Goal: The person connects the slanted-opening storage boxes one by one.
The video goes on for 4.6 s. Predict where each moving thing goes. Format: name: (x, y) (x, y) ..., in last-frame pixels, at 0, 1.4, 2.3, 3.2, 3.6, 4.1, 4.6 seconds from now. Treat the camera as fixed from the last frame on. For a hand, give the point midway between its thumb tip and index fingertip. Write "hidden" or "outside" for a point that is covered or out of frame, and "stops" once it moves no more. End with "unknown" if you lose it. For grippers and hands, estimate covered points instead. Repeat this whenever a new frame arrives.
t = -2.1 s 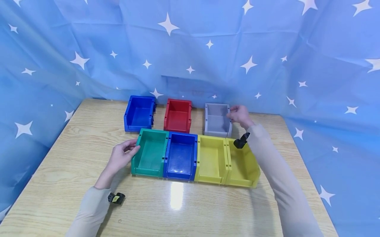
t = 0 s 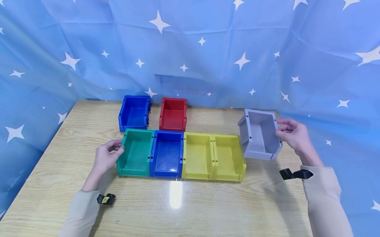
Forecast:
gray storage box: (260, 134) (264, 155) hidden (262, 154) stops
right hand: (281, 128) (284, 146) unknown

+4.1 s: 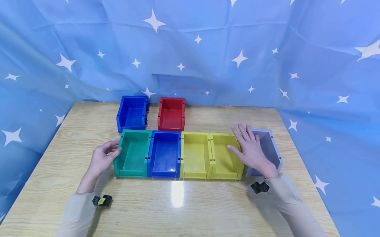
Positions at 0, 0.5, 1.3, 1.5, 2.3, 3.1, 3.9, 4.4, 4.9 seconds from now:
gray storage box: (262, 152) (262, 153) (262, 154) (262, 154) (260, 154) (258, 154) (254, 154) (254, 154) (252, 157)

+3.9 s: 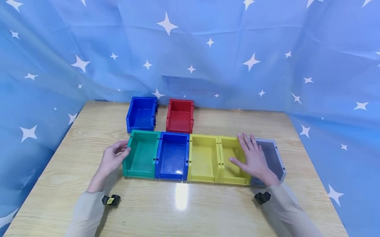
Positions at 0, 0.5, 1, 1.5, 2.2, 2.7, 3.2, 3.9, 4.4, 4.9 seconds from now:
red storage box: (180, 117) (180, 117) (180, 117) (180, 117) (180, 117) (180, 117) (180, 116) (180, 117) (184, 115) (199, 110)
right hand: (239, 146) (244, 143) (256, 126) (233, 109) (207, 102) (198, 105) (196, 110) (195, 110) (200, 107) (215, 101)

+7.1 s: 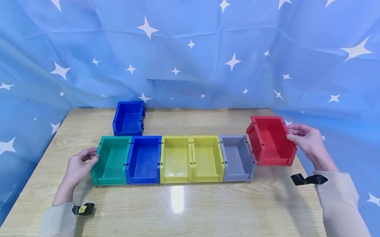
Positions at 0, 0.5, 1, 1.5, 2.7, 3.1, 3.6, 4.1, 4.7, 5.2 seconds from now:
gray storage box: (237, 158) (235, 158) (230, 158) stops
red storage box: (271, 141) (272, 149) (265, 152) (265, 151) (263, 152) (261, 152) (266, 151) (262, 154) (259, 155) (259, 156)
connected row of green, blue and yellow storage boxes: (161, 159) (157, 160) (151, 160) stops
left hand: (102, 152) (98, 152) (92, 153) stops
right hand: (290, 131) (291, 139) (284, 142) (282, 141) (279, 137) (254, 131) (235, 139) (230, 145) stops

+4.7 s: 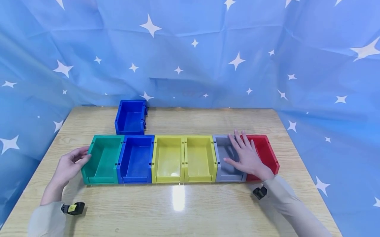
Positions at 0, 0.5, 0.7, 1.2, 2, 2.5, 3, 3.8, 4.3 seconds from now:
right hand: (232, 147) (234, 145) (238, 139) (237, 114) (205, 103) (184, 102) (162, 103) (149, 107) (146, 111)

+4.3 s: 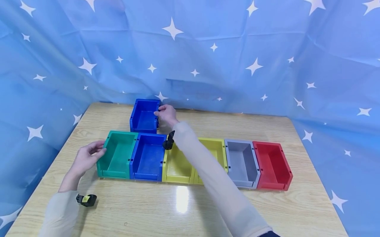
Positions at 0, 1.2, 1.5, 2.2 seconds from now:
right hand: (161, 111) (160, 113) (161, 112) (166, 104)

